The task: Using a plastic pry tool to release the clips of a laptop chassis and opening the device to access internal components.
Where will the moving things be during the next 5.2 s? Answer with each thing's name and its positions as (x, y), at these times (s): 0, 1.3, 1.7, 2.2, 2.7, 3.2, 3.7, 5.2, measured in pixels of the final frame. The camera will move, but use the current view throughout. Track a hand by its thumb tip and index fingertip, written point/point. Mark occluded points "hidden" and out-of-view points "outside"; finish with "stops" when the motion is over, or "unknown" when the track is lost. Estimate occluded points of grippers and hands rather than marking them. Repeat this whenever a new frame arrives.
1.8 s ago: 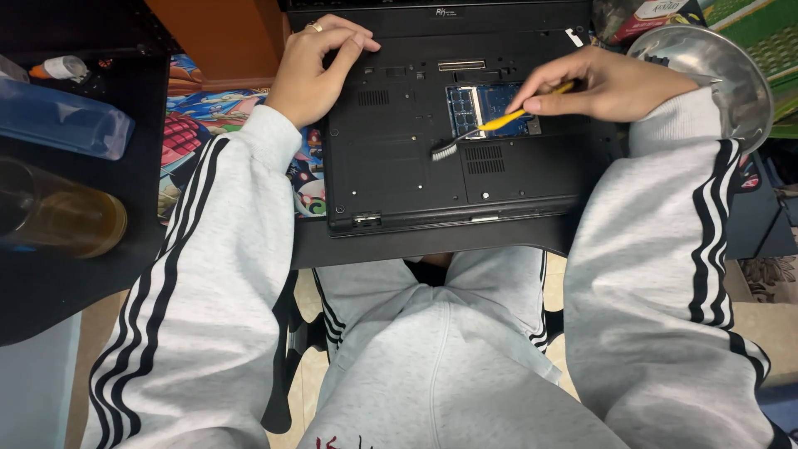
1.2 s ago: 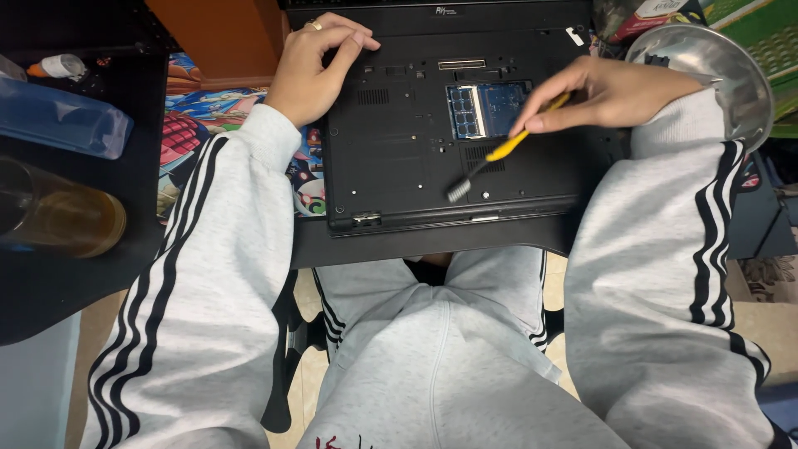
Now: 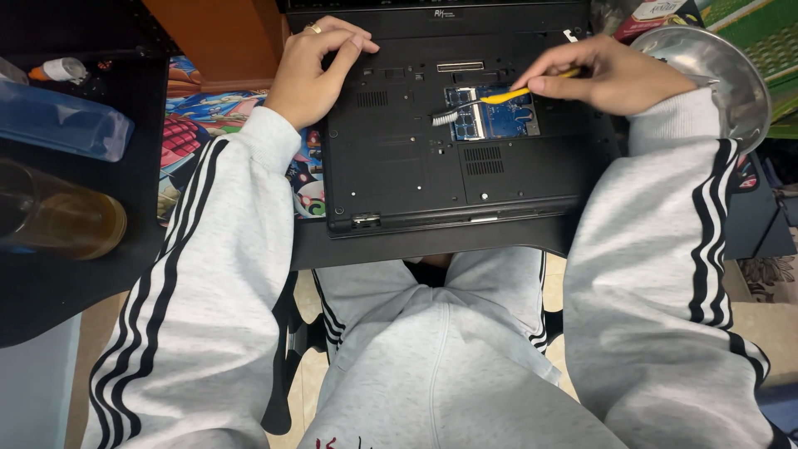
yellow-handled toothbrush: (504, 96) (513, 45) (523, 42) (523, 57) (529, 52) (538, 45) (547, 45) (573, 42)
right hand: (534, 88)/(515, 90) (532, 43)/(522, 43) (544, 39)/(534, 40) (545, 55)/(532, 52) (550, 51)/(539, 45) (561, 43)/(552, 43) (571, 43)/(563, 41) (601, 40)/(592, 40)

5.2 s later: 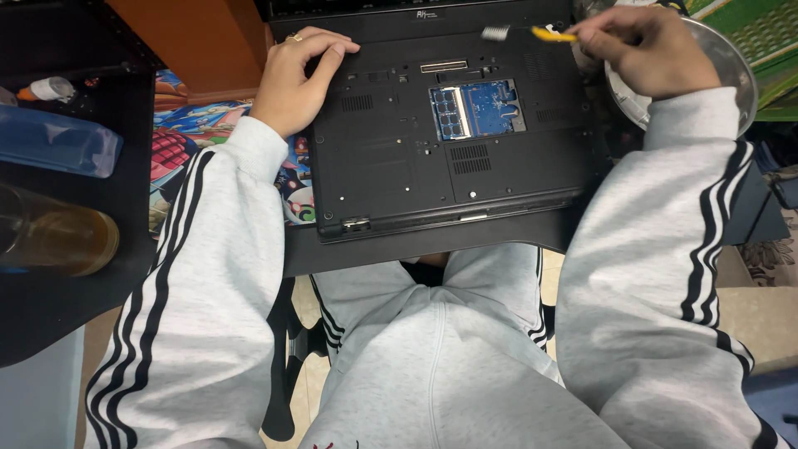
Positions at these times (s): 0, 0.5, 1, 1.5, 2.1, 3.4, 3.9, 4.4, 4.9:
yellow-handled toothbrush: (556, 36) (566, 36) (568, 46) (579, 43) (592, 47) (619, 45) (630, 43) (615, 51) (588, 50)
right hand: (583, 33)/(575, 34) (591, 33)/(586, 36) (596, 44)/(593, 45) (610, 41)/(605, 43) (623, 47)/(619, 47) (647, 40)/(643, 44) (657, 42)/(657, 48) (644, 50)/(638, 52) (616, 48)/(610, 47)

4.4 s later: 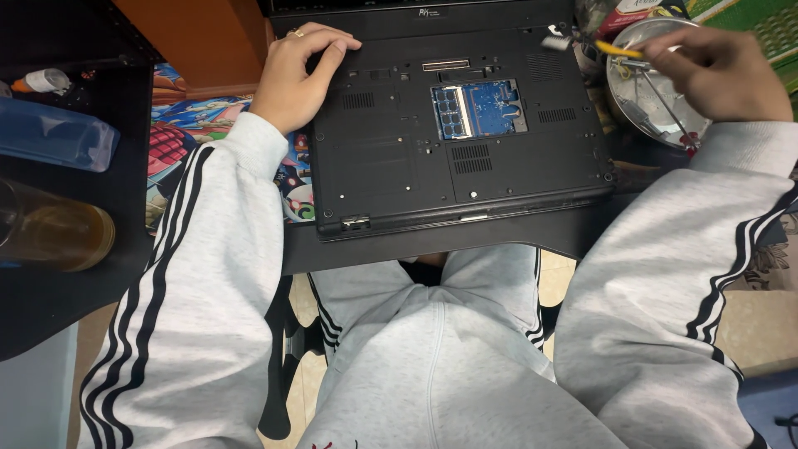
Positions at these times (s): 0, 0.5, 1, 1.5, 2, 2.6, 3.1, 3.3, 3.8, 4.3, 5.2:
yellow-handled toothbrush: (620, 51) (592, 49) (557, 50) (539, 58) (520, 54) (502, 59) (517, 65) (531, 59) (511, 63) (510, 62) (539, 63)
right hand: (649, 50)/(643, 52) (621, 48)/(615, 47) (584, 49)/(574, 49) (567, 57)/(557, 54) (546, 50)/(539, 47) (526, 58)/(517, 53) (547, 60)/(536, 57) (560, 54)/(553, 52) (535, 58)/(526, 54) (536, 56)/(528, 54) (565, 57)/(556, 55)

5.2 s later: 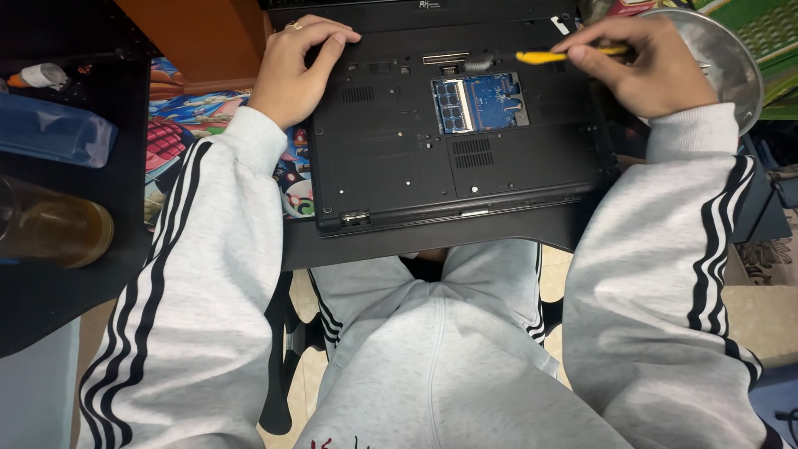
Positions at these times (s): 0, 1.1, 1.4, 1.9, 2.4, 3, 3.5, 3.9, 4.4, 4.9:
yellow-handled toothbrush: (540, 57) (562, 41) (562, 44) (547, 54) (550, 55) (549, 58) (558, 40) (555, 46) (564, 41) (560, 55)
left hand: (340, 35)/(358, 41) (447, 85)/(468, 65) (439, 86)/(458, 69) (426, 80)/(446, 70) stops
right hand: (567, 52)/(557, 49) (593, 27)/(596, 38) (588, 27)/(588, 40) (560, 48)/(563, 48) (567, 50)/(570, 47) (566, 51)/(572, 50) (576, 35)/(579, 35) (572, 41)/(573, 38) (582, 37)/(586, 40) (577, 50)/(579, 48)

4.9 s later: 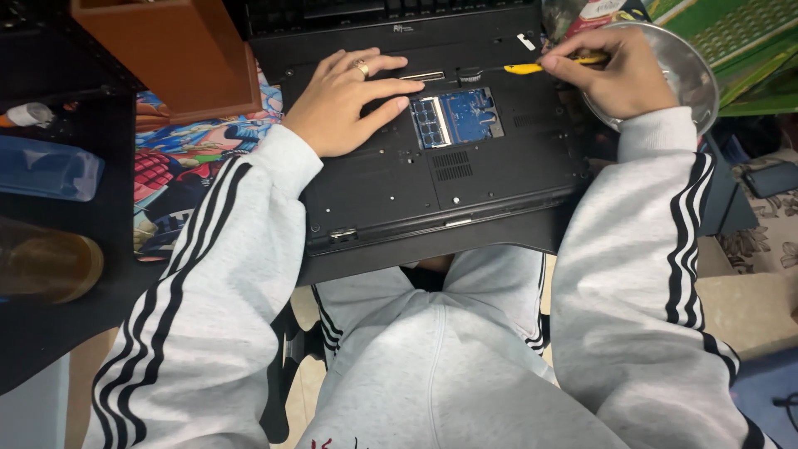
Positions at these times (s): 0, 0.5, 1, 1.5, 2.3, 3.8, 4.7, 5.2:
yellow-handled toothbrush: (527, 69) (513, 73) (519, 69) (533, 67) (544, 56) (562, 55) (553, 63) (564, 63)
right hand: (542, 63)/(545, 61) (528, 66)/(529, 66) (534, 60)/(537, 60) (551, 61)/(554, 61) (559, 53)/(561, 54) (579, 51)/(581, 54) (570, 62)/(569, 56) (582, 60)/(583, 59)

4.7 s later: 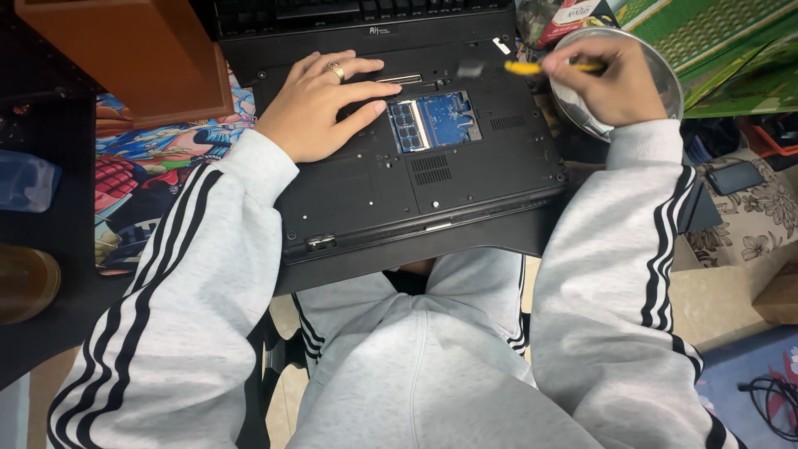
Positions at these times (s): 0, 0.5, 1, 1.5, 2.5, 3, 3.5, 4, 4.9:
yellow-handled toothbrush: (527, 67) (538, 67) (540, 94) (541, 77) (543, 70) (547, 67) (542, 66) (532, 61) (542, 54)
right hand: (544, 67)/(543, 61) (555, 65)/(556, 64) (559, 91)/(557, 87) (561, 76)/(559, 68) (561, 67)/(562, 62) (563, 64)/(566, 60) (559, 65)/(560, 59) (546, 61)/(547, 59) (561, 51)/(560, 58)

